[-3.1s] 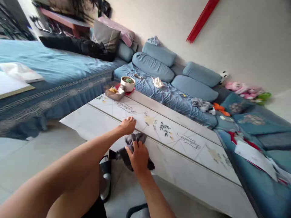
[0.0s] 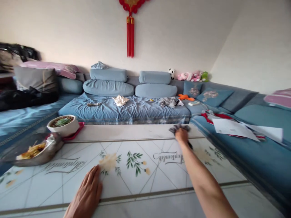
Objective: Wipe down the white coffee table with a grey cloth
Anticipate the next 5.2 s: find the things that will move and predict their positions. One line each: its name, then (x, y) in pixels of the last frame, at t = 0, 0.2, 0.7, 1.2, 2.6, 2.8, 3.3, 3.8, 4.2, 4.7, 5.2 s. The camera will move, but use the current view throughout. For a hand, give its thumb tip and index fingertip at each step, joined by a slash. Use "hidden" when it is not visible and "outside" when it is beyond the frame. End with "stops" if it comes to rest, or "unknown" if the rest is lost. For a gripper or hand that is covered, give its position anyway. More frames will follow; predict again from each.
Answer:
grey cloth: (129, 139) (112, 135) (163, 127) (193, 128) outside outside outside outside (196, 215) (154, 168) (222, 178)
left hand: (99, 183)/(101, 167) (98, 183)/(100, 167) (94, 187)/(95, 167) (93, 187)/(95, 168) (102, 178)/(102, 165) (101, 178)/(101, 165) (101, 178)/(101, 166) (101, 179)/(101, 167) (101, 178)/(101, 166) (101, 178)/(100, 167) (102, 180)/(104, 165)

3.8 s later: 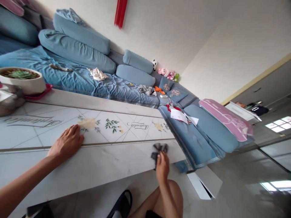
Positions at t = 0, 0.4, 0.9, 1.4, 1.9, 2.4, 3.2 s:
grey cloth: (159, 154) (147, 151) (127, 130) (165, 137) (99, 151) (143, 113) (144, 118)
left hand: (82, 134)/(79, 127) (81, 134)/(79, 127) (82, 133)/(79, 127) (82, 135)/(83, 126) (80, 136)/(82, 127) (80, 137)/(84, 128) (77, 139)/(83, 128)
right hand: (159, 155)/(158, 151) (148, 152)/(147, 146) (125, 130)/(125, 126) (164, 136)/(166, 135) (95, 152)/(92, 143) (141, 111)/(143, 111) (143, 117)/(145, 116)

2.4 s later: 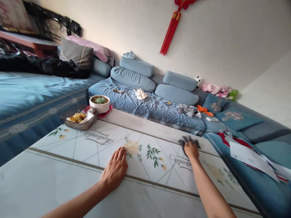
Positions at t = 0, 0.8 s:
grey cloth: (188, 145) (190, 152)
right hand: (187, 142)/(188, 142) (189, 151)/(190, 148)

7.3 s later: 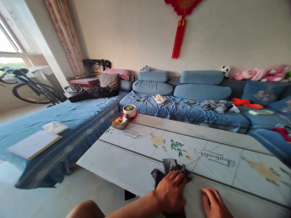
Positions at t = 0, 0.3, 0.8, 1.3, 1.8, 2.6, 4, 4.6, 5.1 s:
grey cloth: (170, 180) (122, 160) (165, 194) (166, 177) (160, 167) (177, 199) (176, 196) (183, 173) (154, 139)
left hand: (182, 196)/(186, 177) (130, 157)/(132, 148) (171, 197)/(177, 180) (170, 172)/(173, 166) (165, 164)/(169, 160) (183, 190)/(188, 184) (184, 190)/(187, 182) (190, 171)/(193, 163) (159, 138)/(159, 134)

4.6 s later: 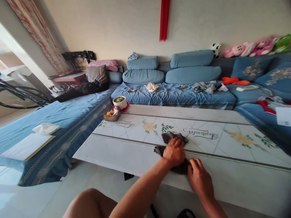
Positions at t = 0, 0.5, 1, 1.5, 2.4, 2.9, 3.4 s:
grey cloth: (174, 151) (146, 127) (132, 144) (171, 171) (171, 175) (113, 146) (109, 148)
left hand: (179, 149)/(182, 142) (151, 125)/(151, 121) (136, 142)/(139, 135) (177, 170)/(175, 155) (178, 184)/(180, 171) (118, 142)/(117, 137) (115, 145)/(117, 139)

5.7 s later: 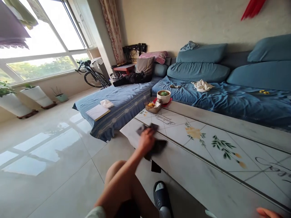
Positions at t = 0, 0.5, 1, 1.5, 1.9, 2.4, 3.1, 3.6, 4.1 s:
grey cloth: (151, 140) (216, 175) (140, 126) (225, 184) (152, 129) (199, 175) (230, 210) (139, 138) (158, 154)
left hand: (152, 138)/(155, 131) (227, 184)/(231, 173) (142, 121)/(142, 118) (235, 188)/(240, 176) (156, 126)/(154, 122) (200, 170)/(208, 162) outside/(250, 206) (142, 136)/(142, 132) (159, 156)/(164, 150)

